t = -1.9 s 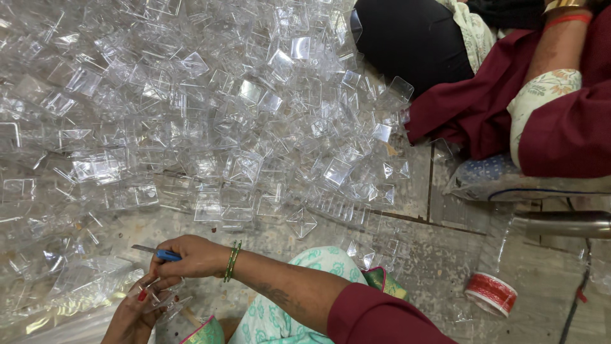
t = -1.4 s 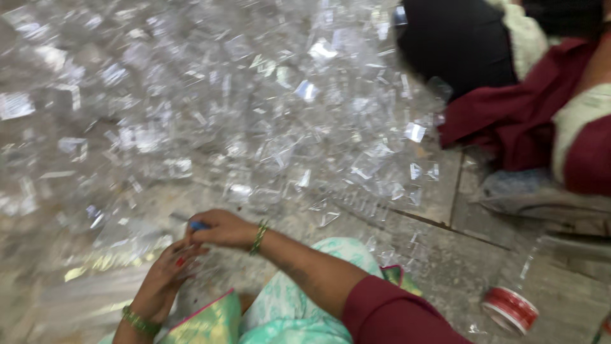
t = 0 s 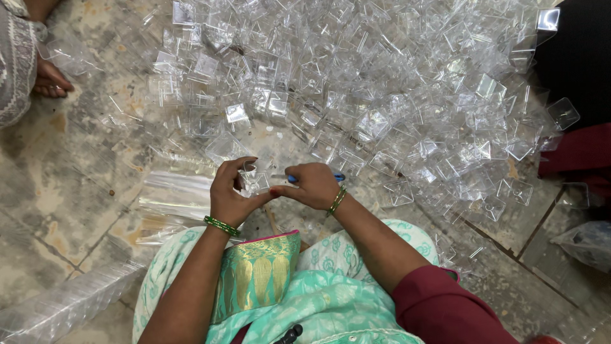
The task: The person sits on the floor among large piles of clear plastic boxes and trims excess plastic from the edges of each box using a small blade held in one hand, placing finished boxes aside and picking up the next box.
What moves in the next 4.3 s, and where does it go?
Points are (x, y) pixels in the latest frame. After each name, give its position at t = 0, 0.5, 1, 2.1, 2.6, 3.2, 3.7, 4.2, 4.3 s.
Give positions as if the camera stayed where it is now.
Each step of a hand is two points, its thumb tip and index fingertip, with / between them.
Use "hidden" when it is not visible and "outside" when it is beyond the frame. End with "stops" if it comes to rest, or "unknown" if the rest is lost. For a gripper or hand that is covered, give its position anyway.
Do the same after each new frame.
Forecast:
blue-handled blade: (294, 179) (296, 170) (297, 172) (296, 178) (299, 157) (300, 164) (295, 171) (284, 181) (283, 185)
clear plastic box: (260, 182) (265, 180) (264, 180) (260, 180) (259, 176) (270, 176) (255, 175) stops
left hand: (276, 193)/(253, 158) (279, 197)/(260, 161) (279, 195)/(257, 160) (278, 194)/(255, 160) (274, 188)/(256, 155) (280, 196)/(260, 153) (272, 183)/(240, 148) (264, 171)/(247, 155) (264, 171)/(246, 156)
right hand: (274, 193)/(298, 185) (278, 199)/(301, 177) (277, 196)/(302, 180) (277, 192)/(299, 185) (289, 160)/(296, 168) (284, 191)/(301, 171) (278, 180)/(297, 176) (265, 188)/(286, 188) (266, 190)/(284, 192)

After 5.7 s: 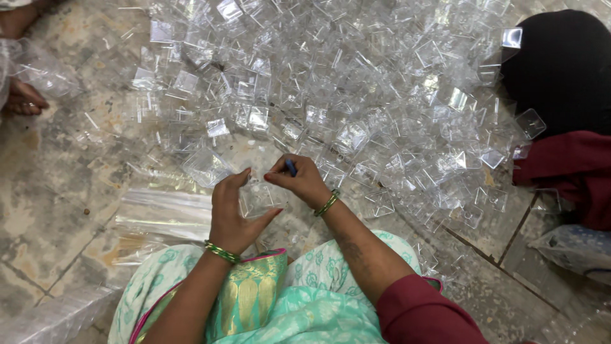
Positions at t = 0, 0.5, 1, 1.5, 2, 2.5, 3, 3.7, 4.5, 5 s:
blue-handled blade: (290, 167) (293, 167) (293, 167) (282, 175) (280, 173) (279, 173) (292, 163) (283, 174) (282, 172) (265, 195)
clear plastic box: (258, 195) (261, 190) (271, 190) (255, 199) (248, 198) (248, 198) (228, 203) (241, 197) (234, 181) (221, 185)
left hand: (277, 212)/(248, 170) (271, 209)/(242, 162) (277, 211)/(257, 172) (251, 225)/(247, 183) (241, 210)/(242, 178) (255, 212)/(238, 177) (217, 205)/(238, 173) (225, 188)/(247, 172) (232, 195)/(224, 158) (211, 200)/(205, 165)
right hand: (268, 178)/(274, 177) (275, 172)/(273, 166) (277, 167)/(281, 171) (262, 180)/(267, 183) (263, 179)/(267, 182) (263, 177)/(270, 179) (283, 156)/(281, 157) (264, 180)/(262, 180) (266, 172)/(259, 170) (249, 175)/(234, 189)

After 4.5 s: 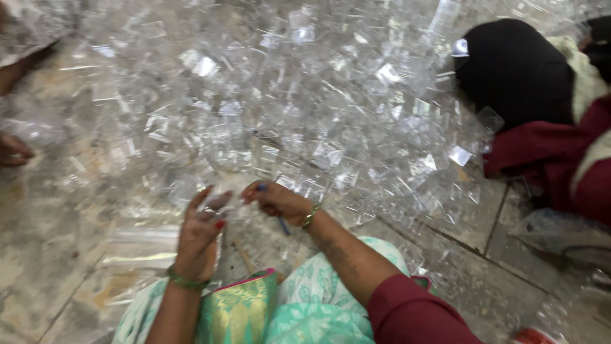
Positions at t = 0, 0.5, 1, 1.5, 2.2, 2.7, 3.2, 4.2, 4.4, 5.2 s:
blue-handled blade: (267, 195) (252, 220) (249, 217) (237, 226) (233, 224) (231, 224) (238, 218) (246, 206) (267, 190) (244, 219)
clear plastic box: (221, 210) (209, 215) (203, 215) (196, 232) (191, 231) (204, 236) (213, 227) (203, 216) (203, 207) (204, 215)
left hand: (220, 224)/(209, 189) (201, 231)/(193, 198) (187, 226)/(194, 198) (195, 222)/(177, 202) (216, 223)/(176, 213) (231, 226)/(197, 213) (242, 224)/(200, 204) (229, 219)/(186, 199) (190, 211)/(183, 189) (177, 197)/(206, 175)
right hand: (252, 197)/(245, 197) (236, 203)/(222, 218) (237, 203)/(225, 217) (221, 240)/(215, 239) (217, 239)/(214, 237) (222, 240)/(214, 233) (225, 235)/(220, 227) (235, 214)/(233, 208) (250, 196)/(249, 191) (234, 255)/(243, 219)

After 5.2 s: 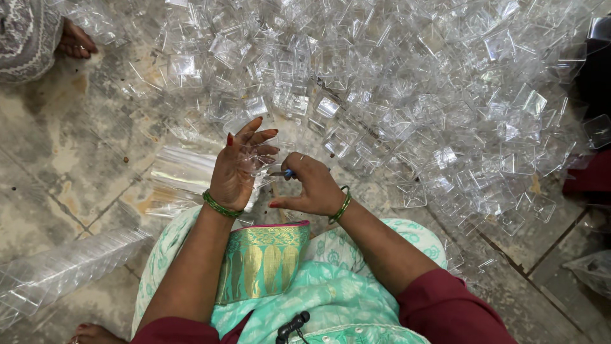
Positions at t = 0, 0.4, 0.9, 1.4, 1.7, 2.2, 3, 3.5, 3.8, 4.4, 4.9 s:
blue-handled blade: (288, 174) (297, 172) (296, 173) (293, 188) (299, 164) (298, 172) (293, 187) (291, 194) (304, 172) (315, 166) (319, 154)
clear plastic box: (252, 161) (259, 164) (265, 165) (261, 164) (266, 162) (270, 164) (271, 168) (259, 163) (250, 157) (286, 161) (285, 159)
left hand: (231, 137)/(261, 120) (243, 139)/(268, 125) (250, 142)/(275, 128) (242, 139)/(269, 127) (245, 135)/(278, 133) (250, 138)/(280, 135) (264, 151)/(280, 132) (253, 147)/(269, 127) (245, 144)/(252, 118) (278, 164)/(270, 137) (292, 173)/(274, 133)
right hand: (272, 207)/(287, 174) (267, 208)/(288, 174) (266, 206)/(285, 165) (269, 210)/(292, 192) (274, 190)/(297, 164) (278, 183)/(297, 173) (273, 204)/(294, 195) (270, 213)/(295, 201) (288, 183)/(309, 182) (303, 141)/(289, 142) (301, 145)/(288, 144)

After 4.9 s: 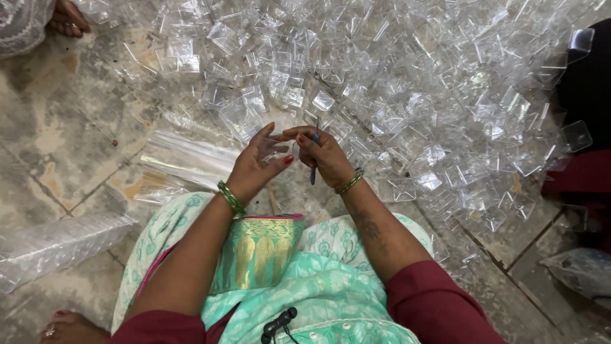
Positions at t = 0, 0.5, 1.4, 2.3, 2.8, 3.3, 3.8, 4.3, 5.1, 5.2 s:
blue-handled blade: (315, 145) (308, 138) (304, 144) (317, 139) (306, 148) (317, 138) (322, 141) (323, 140) (330, 136) (330, 137)
clear plastic box: (282, 149) (270, 143) (268, 139) (272, 139) (273, 147) (277, 142) (278, 154) (293, 158) (211, 98) (223, 106)
left hand: (288, 163)/(272, 124) (286, 163)/(260, 118) (281, 155)/(258, 117) (275, 153)/(273, 116) (284, 157)/(271, 119) (282, 148)/(276, 126) (269, 137)/(279, 126) (279, 140)/(299, 147) (231, 122)/(195, 85) (241, 127)/(214, 90)
right hand: (298, 136)/(285, 134) (290, 155)/(296, 138) (284, 155)/(309, 154) (296, 137)/(302, 141) (285, 151)/(288, 147) (296, 147)/(299, 147) (306, 135)/(292, 141) (307, 137)/(310, 146) (324, 118)/(313, 124) (324, 119)/(313, 125)

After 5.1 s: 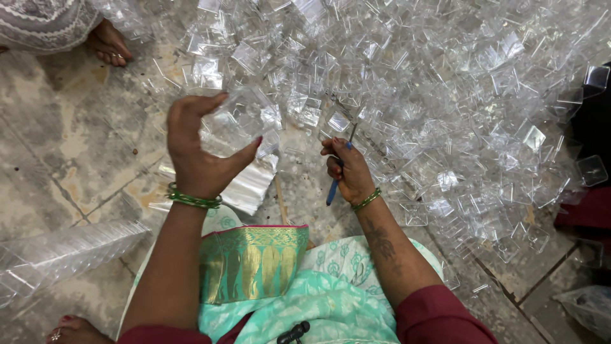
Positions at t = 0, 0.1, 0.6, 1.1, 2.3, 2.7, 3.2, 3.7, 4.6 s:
blue-handled blade: (344, 158) (343, 159) (341, 161) (313, 177) (328, 265) (416, 194) (342, 226) (320, 231) outside
clear plastic box: (234, 119) (243, 126) (256, 134) (247, 146) stops
clear plastic box: hidden hidden hidden (296, 167) (298, 240) (280, 202) (291, 207) (288, 216) outside
clear plastic box: hidden hidden hidden hidden hidden (390, 187) (310, 214) (298, 223) outside
left hand: (251, 142)/(220, 107) (259, 147)/(236, 111) (263, 157)/(252, 119) (267, 156)/(214, 89) (291, 277)/(294, 217) (288, 227)/(279, 190) (294, 238)/(286, 191) (286, 247)/(286, 188) (252, 233)/(262, 202)
right hand: (338, 140)/(327, 145) (339, 141)/(328, 146) (334, 148)/(326, 151) (289, 183)/(291, 146) (301, 279)/(308, 227) (388, 194)/(414, 158) (318, 238)/(324, 193) (291, 250)/(302, 203) outside

